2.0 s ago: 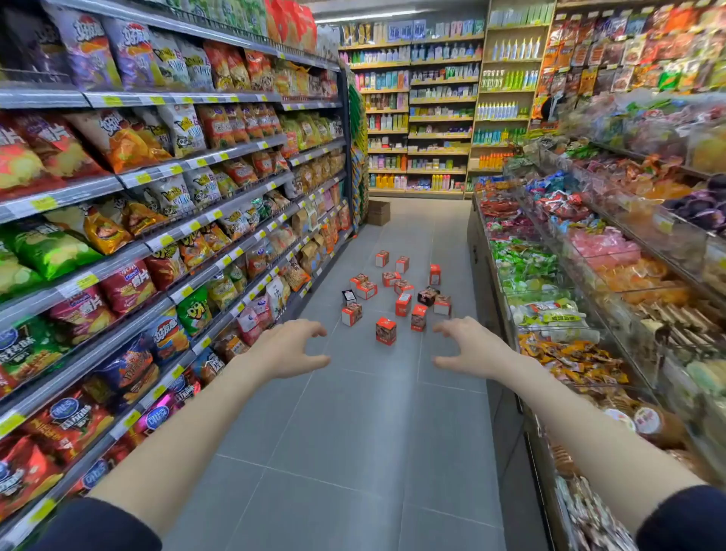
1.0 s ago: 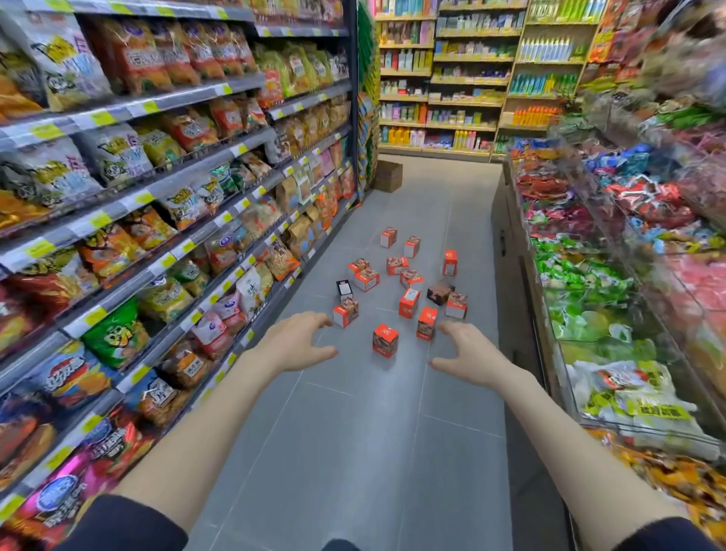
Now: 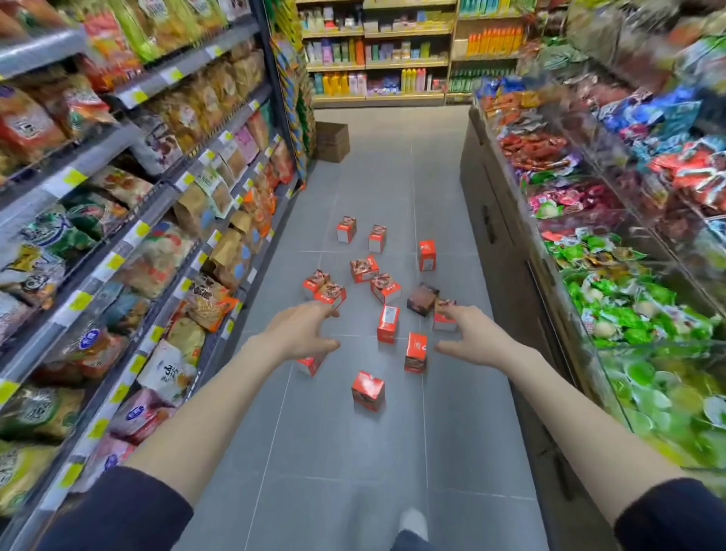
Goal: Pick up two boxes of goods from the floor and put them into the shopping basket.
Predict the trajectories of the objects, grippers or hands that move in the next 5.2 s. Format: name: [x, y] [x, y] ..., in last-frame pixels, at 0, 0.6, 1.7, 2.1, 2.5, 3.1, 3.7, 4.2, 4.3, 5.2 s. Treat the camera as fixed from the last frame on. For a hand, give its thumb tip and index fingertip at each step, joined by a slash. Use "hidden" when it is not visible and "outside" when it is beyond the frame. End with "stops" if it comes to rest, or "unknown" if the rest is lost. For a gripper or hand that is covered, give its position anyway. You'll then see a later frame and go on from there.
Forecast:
red food box: [368, 390] [368, 390] [372, 391] [371, 384] [370, 367] [368, 369] [345, 338] [261, 353] [229, 392] hidden
red food box: [416, 351] [416, 351] [416, 351] [416, 351] [416, 350] [417, 353] [390, 332] [321, 319] [296, 338] hidden
left hand: [337, 340]/[337, 309] [358, 283]/[360, 270] [359, 401]/[373, 374] [370, 388]/[372, 368] [368, 370]/[369, 347] [368, 372]/[363, 350] [348, 337]/[339, 322] [269, 350]/[242, 327] [237, 389]/[201, 361] unknown
right hand: [436, 346]/[441, 315] [412, 276]/[419, 266] [407, 363]/[409, 357] [409, 364]/[412, 356] [401, 343]/[417, 347] [404, 351]/[425, 346] [382, 325]/[400, 312] [321, 318]/[320, 281] [297, 337]/[290, 297] unknown

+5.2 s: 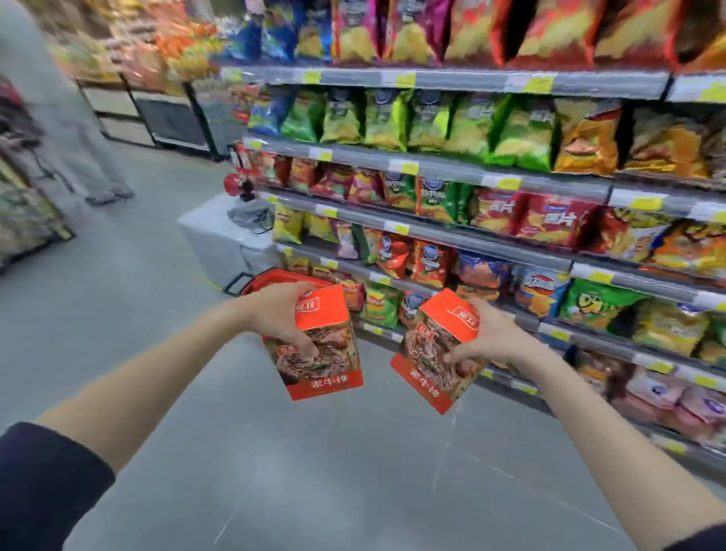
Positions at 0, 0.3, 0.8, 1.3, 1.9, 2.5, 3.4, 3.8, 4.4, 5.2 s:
red food box: [318, 343] [215, 330] [159, 293] [146, 244] [219, 229] [248, 260] [285, 309] [288, 314] [283, 304] [230, 225]
red food box: [442, 350] [323, 309] [234, 252] [202, 229] [249, 222] [266, 252] [293, 307] [297, 311] [291, 297] [242, 226]
left hand: [320, 353]/[319, 290] [217, 336]/[215, 294] [160, 290]/[150, 268] [145, 242]/[152, 225] [217, 230]/[228, 220] [240, 262]/[256, 252] [278, 314]/[288, 299] [282, 318]/[290, 304] [278, 306]/[290, 296] [251, 210]/[268, 211]
right hand: [441, 362]/[459, 307] [328, 315]/[339, 271] [235, 261]/[238, 229] [206, 240]/[219, 214] [252, 237]/[269, 222] [264, 269]/[284, 255] [295, 322]/[301, 306] [300, 327]/[305, 310] [292, 310]/[300, 297] [270, 228]/[292, 220]

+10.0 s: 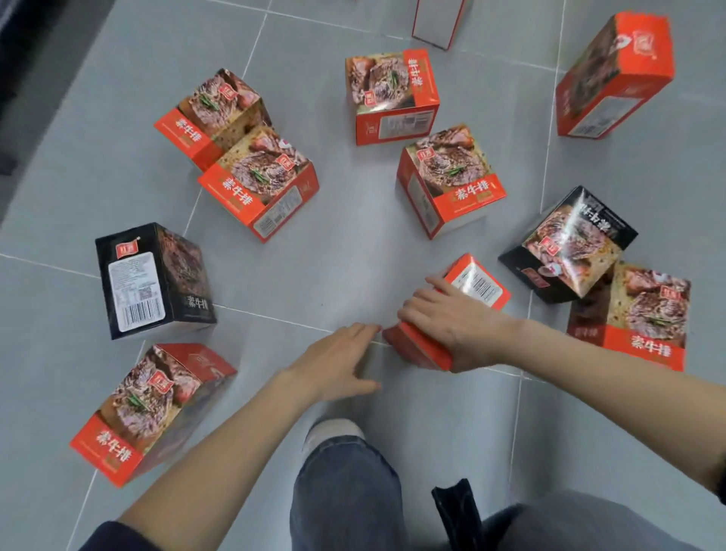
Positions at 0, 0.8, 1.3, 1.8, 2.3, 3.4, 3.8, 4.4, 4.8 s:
red food box: [448, 312] [406, 348] [406, 306] [402, 313] [409, 305] [399, 292] [387, 285] hidden hidden
black food box: [568, 244] [568, 244] [570, 244] [564, 235] [565, 234] [541, 239] [537, 266] hidden hidden
left hand: [384, 382]/[382, 319] [411, 359]/[402, 289] [418, 321]/[405, 250] [411, 326]/[405, 261] [420, 320]/[409, 249] [408, 303]/[402, 233] [399, 302]/[384, 220] unknown
right hand: [429, 356]/[409, 316] [409, 343]/[409, 292] [540, 293]/[577, 246] [538, 271]/[574, 223] [553, 266]/[561, 249] [529, 274]/[588, 225] [545, 279]/[583, 251] unknown

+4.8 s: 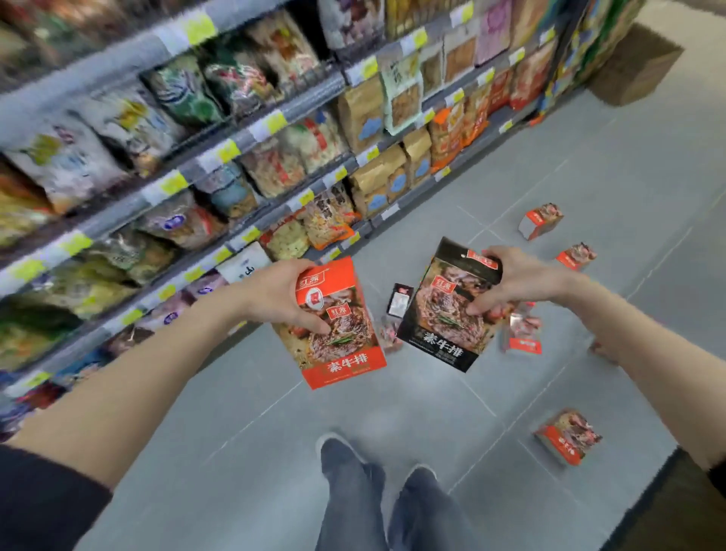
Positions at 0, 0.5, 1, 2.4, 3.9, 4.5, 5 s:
red food box: [335, 324] outside hidden hidden outside outside outside
black food box: [453, 304] outside outside hidden outside outside outside
left hand: [334, 330]/[328, 277] outside unknown
right hand: [472, 317]/[471, 281] outside outside unknown

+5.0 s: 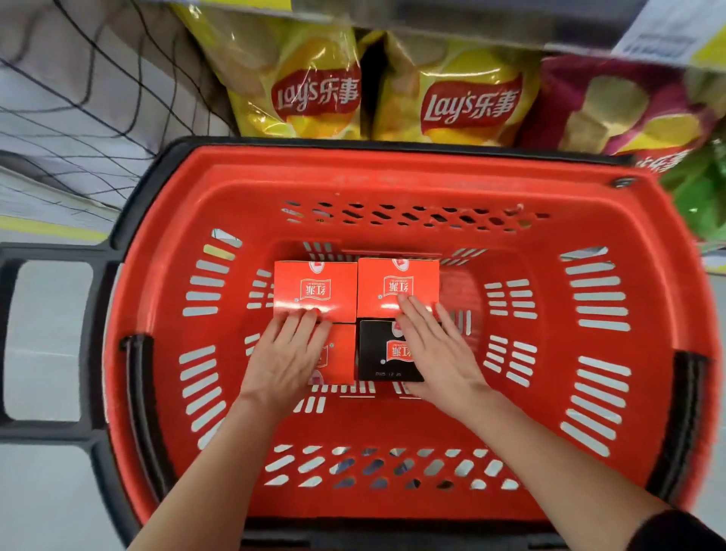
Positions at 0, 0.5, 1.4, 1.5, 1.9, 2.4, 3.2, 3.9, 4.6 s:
red food box: [332, 354] [316, 451] hidden hidden hidden hidden hidden hidden hidden
black food box: [388, 350] [464, 432] hidden hidden hidden hidden hidden hidden hidden
left hand: [302, 399]/[313, 329] [313, 459]/[264, 316] unknown
right hand: [410, 405]/[405, 324] [626, 408]/[597, 291] unknown

